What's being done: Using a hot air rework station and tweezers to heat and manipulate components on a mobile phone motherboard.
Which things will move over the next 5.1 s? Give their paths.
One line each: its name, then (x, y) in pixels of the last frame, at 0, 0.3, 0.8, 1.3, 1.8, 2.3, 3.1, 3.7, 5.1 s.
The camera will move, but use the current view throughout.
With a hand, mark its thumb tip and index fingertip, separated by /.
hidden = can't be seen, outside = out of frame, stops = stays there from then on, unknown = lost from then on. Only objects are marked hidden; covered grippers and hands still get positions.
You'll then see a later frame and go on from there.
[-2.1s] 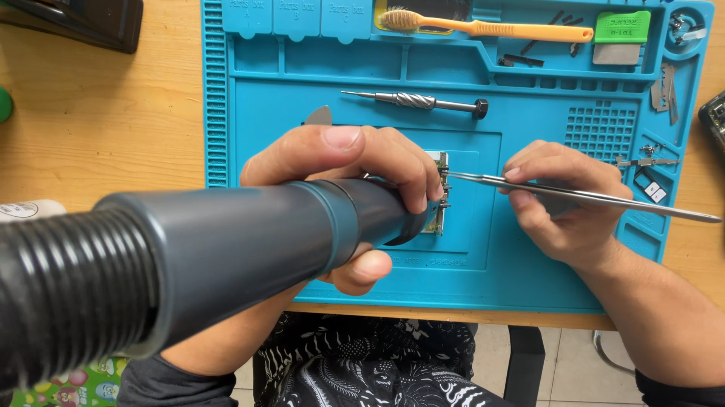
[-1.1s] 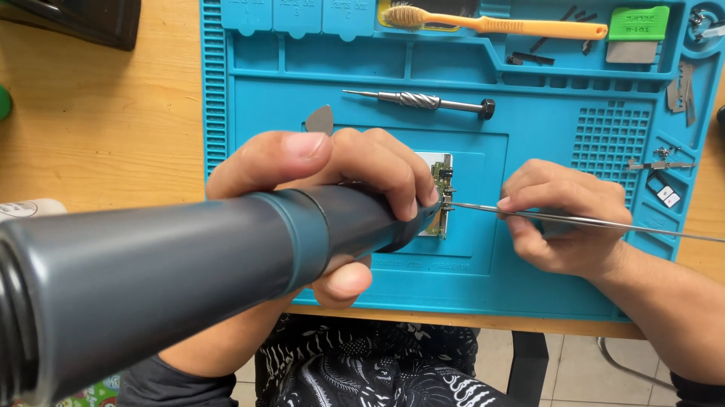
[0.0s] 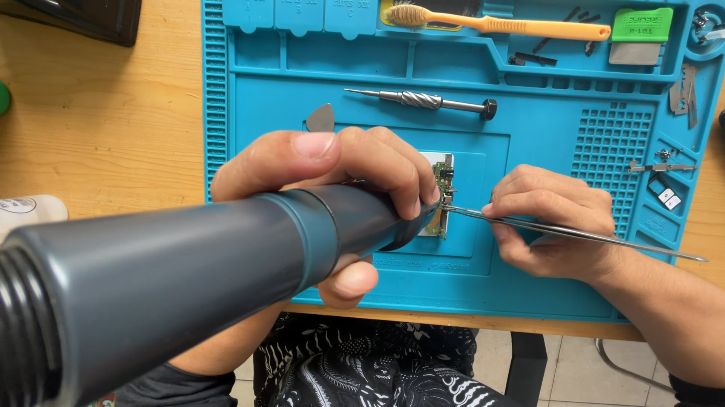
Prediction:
dark hot air gun handpiece: (249, 256) (250, 255) (254, 260) (253, 259) (253, 259) (254, 259) (258, 256) stops
long metal tweezers: (573, 233) (578, 230) (577, 230) (577, 228) (579, 228) (580, 226) (581, 225) (582, 226) (685, 252)
left hand: (356, 284)/(320, 149) (358, 284)/(321, 148) (358, 292)/(331, 158) (355, 290)/(327, 153) (358, 287)/(331, 158) (361, 286)/(335, 154) (364, 282)/(342, 154) (369, 281)/(351, 152) (370, 279)/(344, 157)
right hand: (489, 212)/(490, 213) (493, 213)/(493, 211) (490, 212)/(490, 211) (491, 210)/(492, 211) (494, 210)/(494, 211) (495, 208)/(495, 211) (497, 205)/(497, 206) (497, 204)/(496, 205) (675, 259)/(662, 223)

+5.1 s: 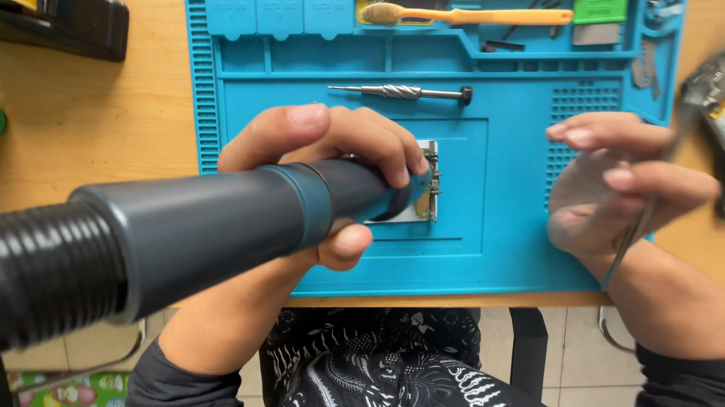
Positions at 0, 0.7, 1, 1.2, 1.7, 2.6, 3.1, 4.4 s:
dark hot air gun handpiece: (255, 220) (251, 176) (258, 179) (166, 204) outside (91, 103) (143, 211) (173, 208)
long metal tweezers: (648, 209) (546, 256) (511, 272) (490, 282) (395, 173) (453, 169) (488, 152) (531, 155)
metal holder with clamped circuit board: (417, 207) (417, 207) (417, 207) (417, 207) (340, 180) (349, 193) stops
left hand: (355, 242)/(319, 123) (355, 237)/(319, 128) (334, 220)/(288, 128) (222, 217)/(157, 149) outside (183, 186)/outside (243, 220)/(291, 157) (260, 226)/(323, 157)

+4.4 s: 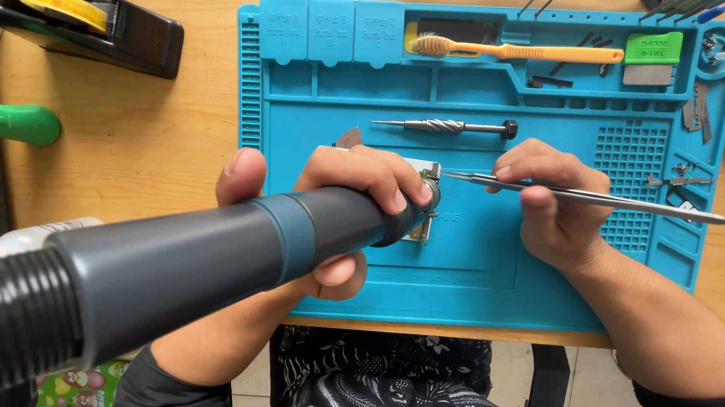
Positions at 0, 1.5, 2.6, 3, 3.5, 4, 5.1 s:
dark hot air gun handpiece: (249, 249) (246, 230) (241, 213) (237, 215) (248, 209) (240, 213) (243, 206)
long metal tweezers: (583, 197) (568, 216) (563, 216) (570, 213) (567, 211) (580, 148) (564, 159)
left hand: (337, 275)/(386, 198) (330, 263)/(378, 181) (319, 260)/(355, 160) (323, 260)/(275, 136) (321, 251)/(369, 169) (317, 253)/(375, 173) (321, 244)/(259, 124)
right hand: (533, 192)/(506, 177) (518, 212)/(489, 198) (513, 213)/(486, 200) (526, 211)/(495, 197) (517, 193)/(496, 192) (519, 150)/(524, 134) (511, 145)/(508, 130)

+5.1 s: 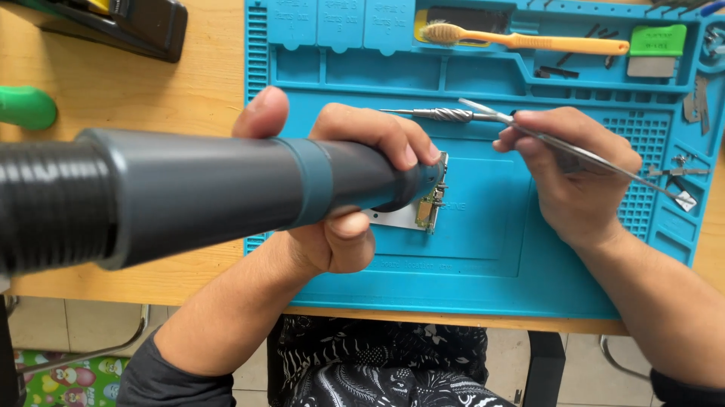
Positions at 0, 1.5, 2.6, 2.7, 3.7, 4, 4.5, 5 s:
dark hot air gun handpiece: (272, 185) (282, 173) (274, 173) stops
long metal tweezers: (572, 149) (560, 207) (551, 206) (551, 207) (551, 204) stops
left hand: (349, 225)/(289, 101) (361, 213)/(398, 149) (351, 217)/(371, 125) (351, 215)/(373, 130) (353, 216)/(372, 129) (353, 216)/(380, 137) (354, 217)/(338, 110) (354, 216)/(347, 109)
right hand: (520, 135)/(518, 121) (499, 195)/(492, 187) (492, 197)/(486, 188) stops

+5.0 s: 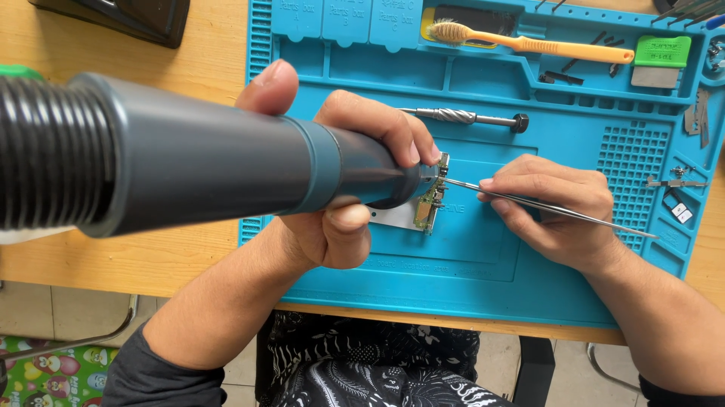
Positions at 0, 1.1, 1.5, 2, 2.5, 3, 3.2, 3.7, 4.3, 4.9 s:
dark hot air gun handpiece: (274, 165) (278, 177) (274, 175) (274, 176) (285, 177) (264, 182) (265, 180) (262, 181) (232, 186) (242, 185)
long metal tweezers: (548, 207) (551, 212) (551, 211) (552, 217) (557, 215) (535, 243) (533, 244) (542, 242) (535, 244) (535, 245)
left hand: (356, 215)/(354, 105) (353, 225)/(359, 122) (355, 225)/(395, 154) (352, 225)/(390, 148) (357, 235)/(316, 90) (348, 232)/(395, 154) (352, 230)/(396, 157) (351, 233)/(399, 163) (333, 234)/(384, 161) (339, 236)/(391, 164)
right hand: (491, 198)/(484, 186) (492, 198)/(487, 193) (490, 199)/(486, 192) (493, 203)/(488, 198) (497, 199)/(491, 196) (485, 219)/(478, 209) (483, 220)/(476, 212) (493, 213)/(485, 210) (485, 219)/(478, 213) (483, 217)/(476, 214)

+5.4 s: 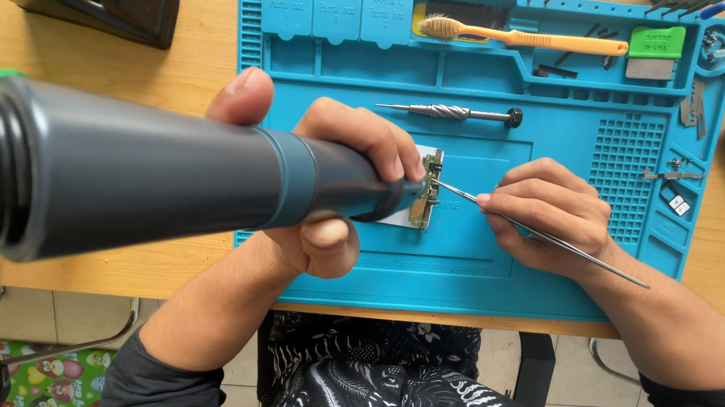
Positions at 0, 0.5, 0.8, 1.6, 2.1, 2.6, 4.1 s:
dark hot air gun handpiece: (238, 179) (259, 177) (256, 184) (260, 186) (251, 199) (279, 179) (276, 138)
long metal tweezers: (542, 233) (542, 231) (540, 230) (509, 199) (462, 184) (510, 183) (560, 166)
metal holder with clamped circuit board: (409, 214) (409, 214) (409, 214) (409, 214) (402, 218) (424, 185) (424, 185)
left hand: (330, 233)/(384, 161) (330, 238)/(313, 108) (330, 241)/(305, 124) (316, 243)/(257, 108) (302, 254)/(241, 116) (326, 230)/(270, 100) (334, 171)/(190, 72)
right hand: (488, 207)/(482, 202) (490, 205)/(483, 200) (488, 206)/(482, 199) (462, 220)/(467, 161) (416, 228)/(432, 137) (477, 207)/(472, 135) (511, 168)/(501, 146)

